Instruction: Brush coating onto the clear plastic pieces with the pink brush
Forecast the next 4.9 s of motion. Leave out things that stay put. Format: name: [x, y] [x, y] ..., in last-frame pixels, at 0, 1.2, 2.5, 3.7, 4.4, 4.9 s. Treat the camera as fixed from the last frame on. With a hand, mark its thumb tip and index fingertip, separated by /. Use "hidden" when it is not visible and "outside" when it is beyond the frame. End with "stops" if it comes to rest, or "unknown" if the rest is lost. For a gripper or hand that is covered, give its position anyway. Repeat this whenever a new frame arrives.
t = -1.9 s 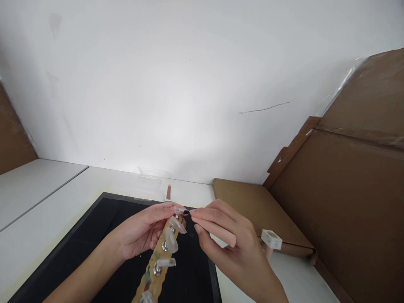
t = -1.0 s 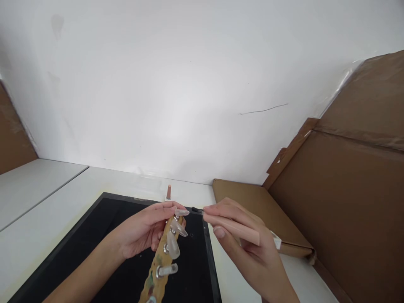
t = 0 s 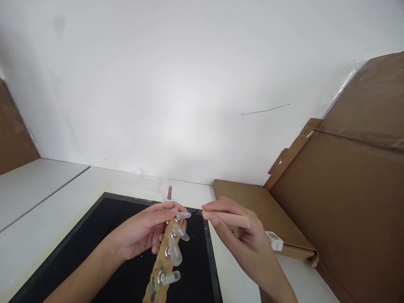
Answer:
wooden stand with clear nail tips: [164, 261] [165, 260] [170, 253] [172, 247] [171, 245] [169, 239]
pink-handled brush: [223, 218] [228, 223] [227, 225] [220, 234] [220, 231] [223, 223]
left hand: [183, 207]/[187, 215] [183, 208]/[186, 217] [178, 199]/[188, 206] [176, 192]/[185, 200] [174, 192]/[184, 198] [172, 189]/[182, 194]
right hand: [208, 211]/[199, 229] [211, 215]/[201, 222] [213, 218]/[202, 229] [204, 231]/[193, 229] [205, 228]/[193, 226] [207, 218]/[193, 217]

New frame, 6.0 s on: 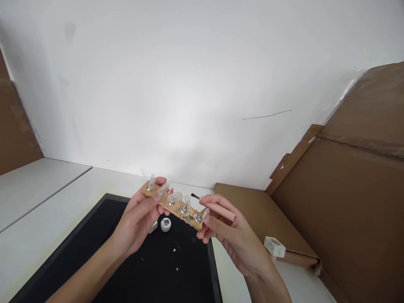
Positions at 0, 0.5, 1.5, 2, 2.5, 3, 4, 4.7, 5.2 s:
wooden stand with clear nail tips: [174, 205] [169, 214] [173, 216] [176, 222] [176, 225] [175, 230] [176, 225] [177, 229] [174, 232]
pink-handled brush: [216, 208] [239, 208] [230, 246] [223, 242] [223, 239] [224, 237] [223, 248] [220, 236] [221, 230]
left hand: [161, 191]/[165, 181] [169, 198]/[168, 204] [171, 221]/[180, 216] [172, 226]/[186, 224] [172, 230]/[187, 229] [174, 233]/[188, 232] [173, 226]/[187, 227] [175, 231]/[187, 233] [173, 234]/[184, 235]
right hand: [200, 213]/[201, 204] [227, 200]/[216, 201] [213, 237]/[210, 245] [209, 233]/[202, 241] [211, 231]/[201, 236] [212, 228]/[203, 233] [209, 238]/[203, 252] [207, 227]/[201, 238] [210, 219]/[201, 228]

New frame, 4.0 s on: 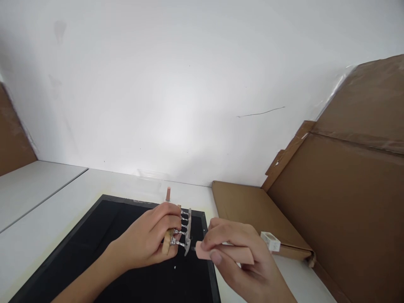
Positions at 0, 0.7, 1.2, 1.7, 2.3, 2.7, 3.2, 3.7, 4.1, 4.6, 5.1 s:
wooden stand with clear nail tips: [174, 228] [175, 233] [172, 236] [174, 253] [181, 254] [180, 248] [179, 244] [177, 241] [179, 245] stops
pink-handled brush: [222, 252] [218, 239] [219, 233] [234, 241] [217, 240] [213, 232] [212, 231] [219, 234] [211, 234] [217, 231] [212, 233]
left hand: [171, 229]/[184, 230] [172, 234]/[185, 237] [170, 238]/[181, 239] [178, 221]/[176, 232] [184, 224]/[186, 229] [183, 218]/[186, 229] [183, 215]/[183, 223] [180, 212]/[183, 222] [184, 215]/[184, 224] stops
right hand: [207, 242]/[202, 257] [205, 230]/[199, 242] [208, 221]/[199, 231] [222, 230]/[209, 232] [205, 234]/[197, 235] [204, 226]/[196, 230] [205, 224]/[196, 228] [208, 228]/[198, 227] [203, 231]/[192, 231] [208, 224]/[201, 230] [204, 230]/[194, 229]

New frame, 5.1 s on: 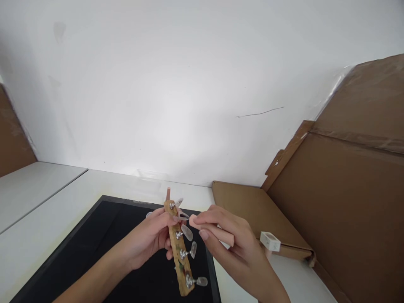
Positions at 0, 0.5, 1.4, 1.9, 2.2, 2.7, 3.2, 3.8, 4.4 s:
wooden stand with clear nail tips: [178, 243] [175, 241] [176, 241] [172, 239] [176, 241] [175, 241] [175, 240] [174, 243] [175, 234]
pink-handled brush: [209, 229] [216, 225] [209, 224] [215, 223] [206, 227] [212, 223] [214, 228] [213, 224] [210, 227]
right hand: [202, 227]/[191, 225] [207, 218]/[201, 226] [200, 219]/[192, 225] [205, 216]/[198, 221] [199, 224]/[189, 225] [202, 216]/[195, 226] [205, 223]/[196, 226] [202, 217]/[197, 228] [202, 225]/[192, 224]

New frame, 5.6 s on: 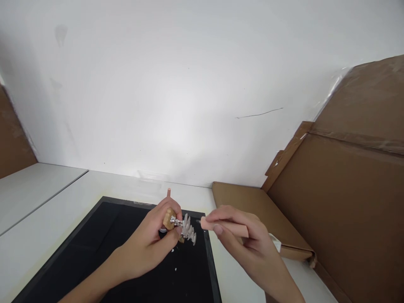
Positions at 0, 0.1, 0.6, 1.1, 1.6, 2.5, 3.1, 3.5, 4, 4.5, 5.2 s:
wooden stand with clear nail tips: [175, 229] [176, 228] [177, 231] [177, 230] [177, 230] [175, 230] [176, 230] [178, 234] stops
pink-handled brush: [222, 226] [223, 238] [219, 219] [219, 225] [222, 237] [221, 224] [220, 234] [220, 228] [218, 219] [219, 221] [215, 223]
right hand: [211, 221]/[204, 227] [210, 229]/[202, 234] [212, 212]/[205, 219] [208, 218]/[202, 226] [211, 225]/[204, 234] [210, 215]/[204, 224] [210, 224]/[202, 231] [209, 217]/[201, 226] [210, 209]/[202, 219] [209, 209]/[202, 219] [206, 213]/[199, 222]

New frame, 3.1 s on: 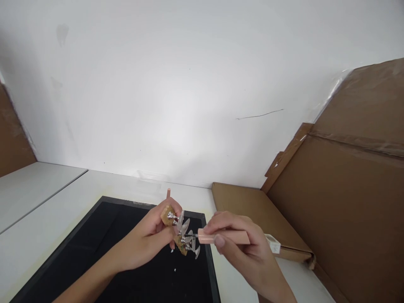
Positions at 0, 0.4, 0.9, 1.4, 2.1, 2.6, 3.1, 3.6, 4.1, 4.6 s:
pink-handled brush: [220, 237] [220, 230] [218, 221] [219, 223] [215, 225] [213, 216] [214, 220] [217, 216] [223, 230] [219, 233]
right hand: [210, 225]/[202, 233] [209, 219]/[200, 228] [209, 211]/[202, 220] [209, 211]/[202, 221] [206, 215]/[199, 224] [207, 210]/[201, 219] [207, 212]/[201, 222] [210, 210]/[203, 218] [210, 219]/[203, 228] [208, 220]/[200, 231]

